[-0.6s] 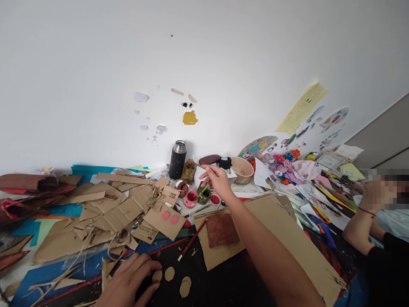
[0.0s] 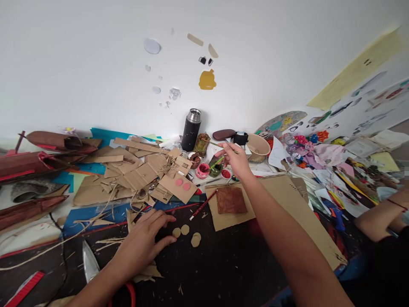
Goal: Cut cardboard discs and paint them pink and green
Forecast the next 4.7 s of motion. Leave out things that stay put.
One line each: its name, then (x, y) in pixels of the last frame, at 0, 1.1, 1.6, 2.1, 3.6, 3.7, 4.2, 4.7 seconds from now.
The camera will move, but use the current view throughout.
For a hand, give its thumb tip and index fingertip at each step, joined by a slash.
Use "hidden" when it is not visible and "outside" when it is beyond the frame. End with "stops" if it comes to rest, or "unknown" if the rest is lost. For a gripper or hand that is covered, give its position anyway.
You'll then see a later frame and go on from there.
right hand: (224, 140)/(219, 145) (228, 134)/(218, 141) (224, 138)/(215, 143) (221, 139)/(215, 142) (215, 142)/(210, 145) stops

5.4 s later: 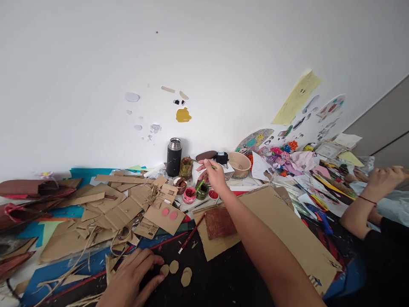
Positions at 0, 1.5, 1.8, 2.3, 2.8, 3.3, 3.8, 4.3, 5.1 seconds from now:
thin green paintbrush: (204, 164) (233, 179) (232, 184) (232, 189) (217, 184) (213, 184) (212, 184) (212, 184) (208, 185)
right hand: (204, 158)/(199, 163) (245, 169)/(233, 178) (246, 172)/(234, 181) (244, 178)/(233, 187) (220, 176)/(214, 184) (214, 175)/(209, 184) (210, 178)/(208, 187) stops

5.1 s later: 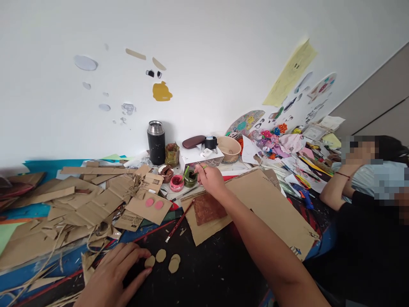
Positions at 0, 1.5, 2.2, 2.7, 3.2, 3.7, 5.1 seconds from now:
thin green paintbrush: (196, 171) (196, 174) (208, 169) (213, 168) (204, 173) (203, 174) (209, 179)
right hand: (196, 166)/(194, 173) (197, 168)/(194, 176) (213, 159)/(207, 168) (226, 157)/(218, 166) (206, 164)/(201, 174) (201, 167)/(198, 176) (207, 178)/(204, 184)

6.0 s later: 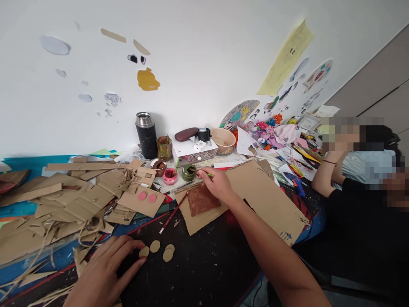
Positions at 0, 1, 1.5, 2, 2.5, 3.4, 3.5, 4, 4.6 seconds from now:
thin green paintbrush: (203, 172) (207, 175) (212, 172) (211, 171) (211, 171) (221, 172) (221, 172) (219, 173) (218, 174)
right hand: (200, 172)/(196, 175) (205, 176)/(200, 178) (214, 167)/(208, 173) (217, 163)/(210, 170) (217, 163)/(211, 171) (232, 160)/(223, 170) (232, 160)/(223, 170) (227, 160)/(218, 169) (223, 161)/(215, 170)

